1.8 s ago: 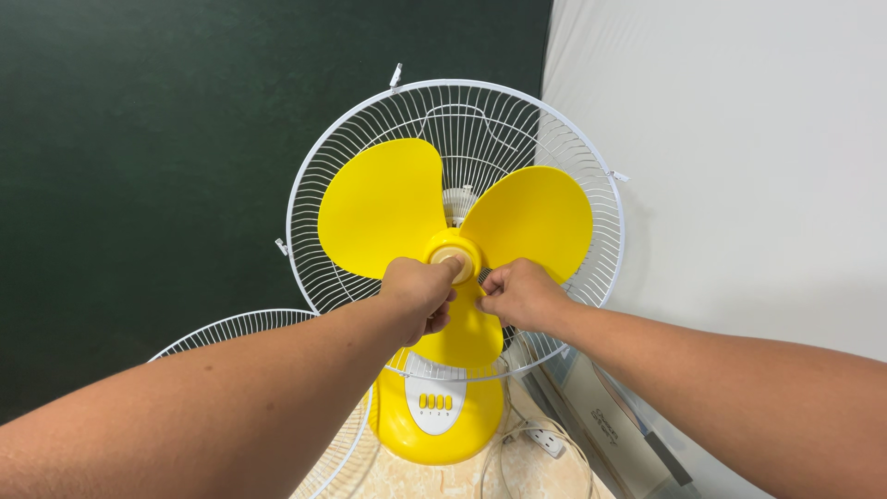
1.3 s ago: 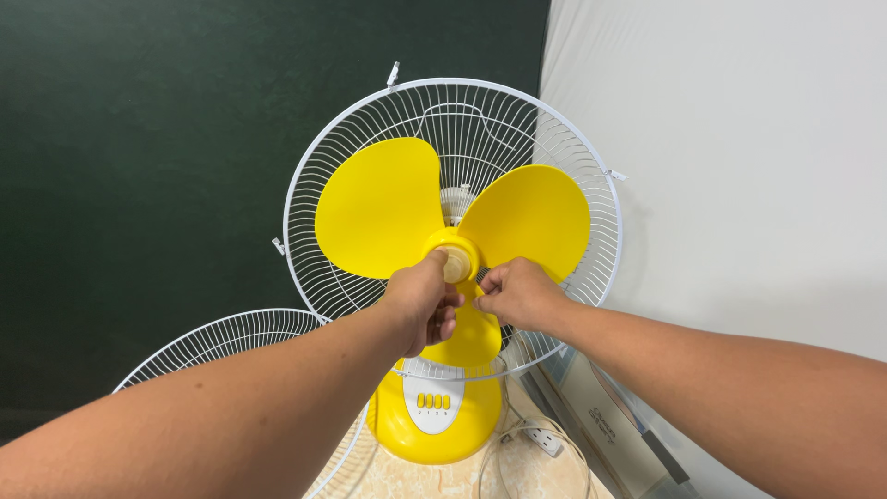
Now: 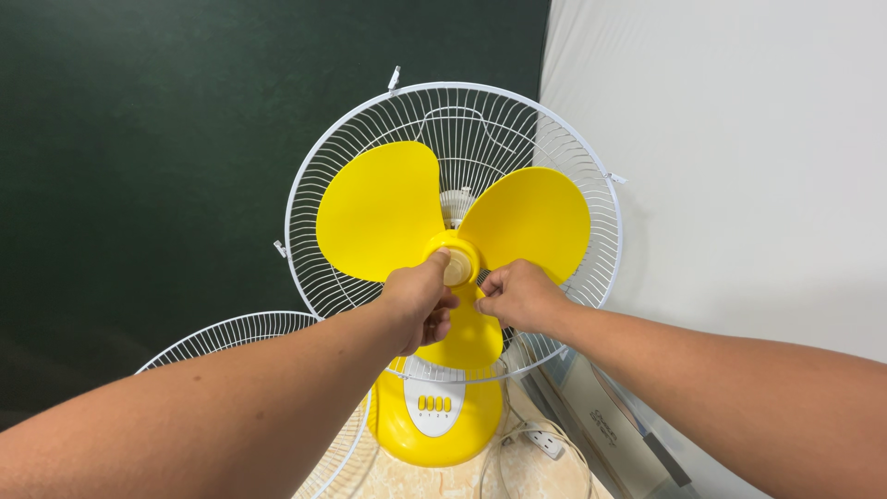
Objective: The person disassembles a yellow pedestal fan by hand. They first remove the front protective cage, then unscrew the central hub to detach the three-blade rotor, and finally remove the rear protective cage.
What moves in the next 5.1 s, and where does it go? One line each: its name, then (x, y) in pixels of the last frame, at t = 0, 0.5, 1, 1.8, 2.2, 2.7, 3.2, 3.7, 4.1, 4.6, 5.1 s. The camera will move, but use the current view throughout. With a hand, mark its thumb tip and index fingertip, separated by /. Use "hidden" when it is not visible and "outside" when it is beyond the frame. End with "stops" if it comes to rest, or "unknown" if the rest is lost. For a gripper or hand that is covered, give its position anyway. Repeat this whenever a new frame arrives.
left hand: (443, 251)/(448, 291) (446, 260)/(456, 287) (451, 259)/(452, 287) (455, 248)/(450, 286) (455, 259)/(455, 287) (464, 263)/(452, 287) (447, 261)/(460, 293) (463, 264)/(455, 292) (446, 251)/(461, 289) (461, 263)/(459, 291) (447, 254)/(461, 290)

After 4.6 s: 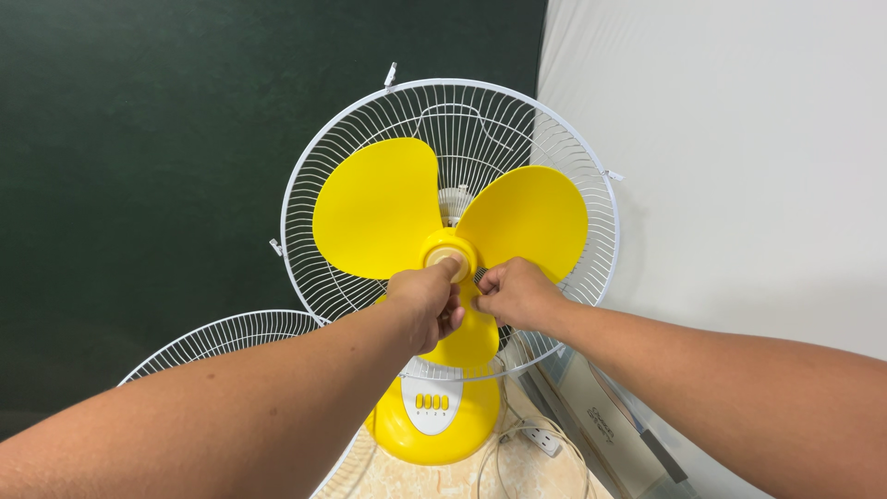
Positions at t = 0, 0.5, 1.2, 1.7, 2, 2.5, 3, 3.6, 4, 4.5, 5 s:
left hand: (456, 258)/(454, 286) (442, 249)/(457, 285) (461, 261)/(451, 287) (440, 248)/(455, 285) (446, 262)/(460, 288) (461, 263)/(452, 289) (442, 250)/(457, 282) (465, 263)/(452, 283) (436, 248)/(448, 280) (441, 263)/(463, 285) (452, 258)/(460, 282)

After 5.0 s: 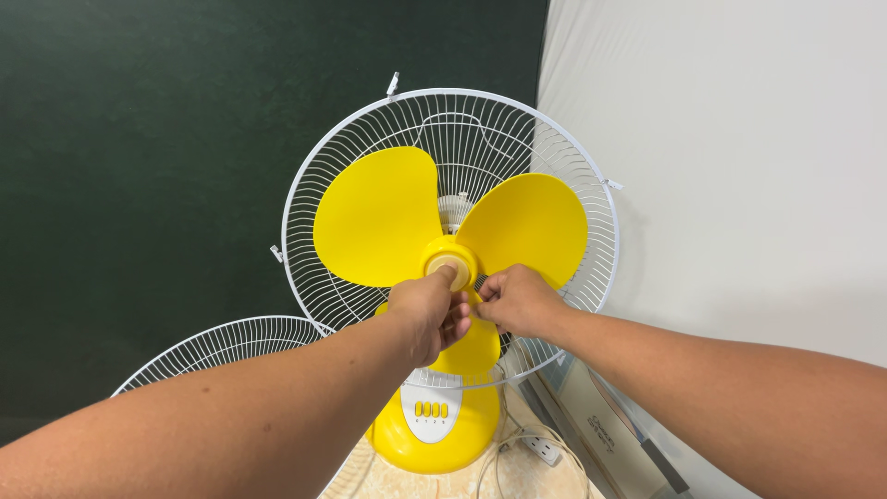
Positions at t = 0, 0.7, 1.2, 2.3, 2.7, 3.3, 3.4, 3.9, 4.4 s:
left hand: (451, 265)/(460, 290) (440, 259)/(460, 283) (446, 264)/(461, 284) (451, 268)/(450, 287) (457, 266)/(445, 284) (439, 266)/(447, 278) (445, 265)/(450, 278) (429, 263)/(450, 284) (434, 264)/(447, 283)
right hand: (478, 311)/(481, 309) (472, 312)/(480, 308) (477, 312)/(483, 302) (526, 92)/(524, 64) (506, 94)/(493, 106) stops

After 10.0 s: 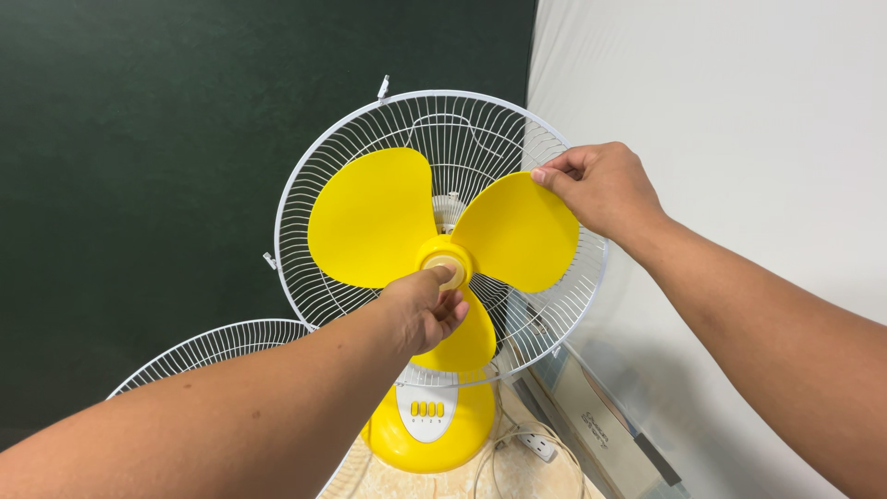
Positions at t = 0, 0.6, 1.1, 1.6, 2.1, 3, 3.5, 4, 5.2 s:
left hand: (450, 266)/(448, 280) (430, 270)/(455, 287) (444, 266)/(450, 280) (432, 269)/(446, 283) (443, 267)/(443, 279) (444, 264)/(447, 277) (445, 264)/(445, 275) (443, 258)/(445, 269) (435, 259)/(439, 274)

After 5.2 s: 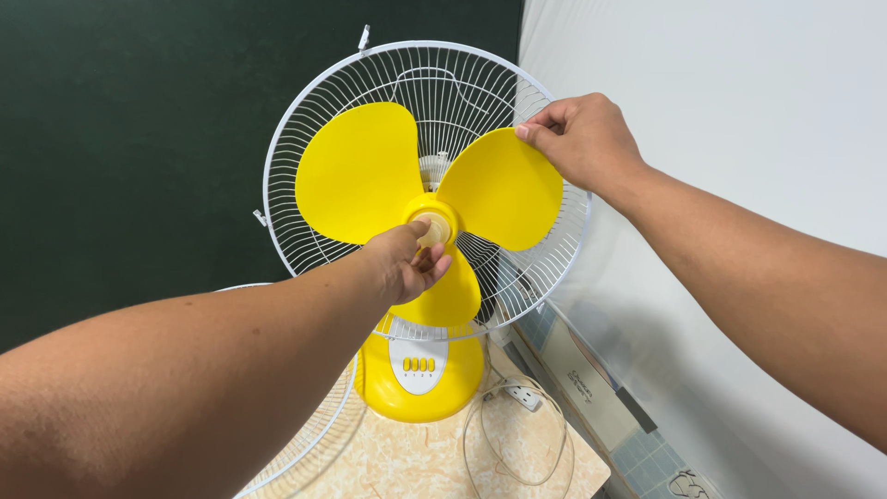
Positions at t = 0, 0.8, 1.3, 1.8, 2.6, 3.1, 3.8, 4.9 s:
cream plastic fan hub cap: (430, 230) (432, 231) (432, 232) (434, 234) (435, 281) (351, 345) (285, 392) hidden
left hand: (423, 221)/(428, 236) (419, 217)/(437, 242) (427, 222)/(436, 235) (420, 231)/(445, 246) (435, 277)/(435, 282) (351, 342)/(343, 346) (291, 388)/(278, 400) (288, 395)/(274, 399)

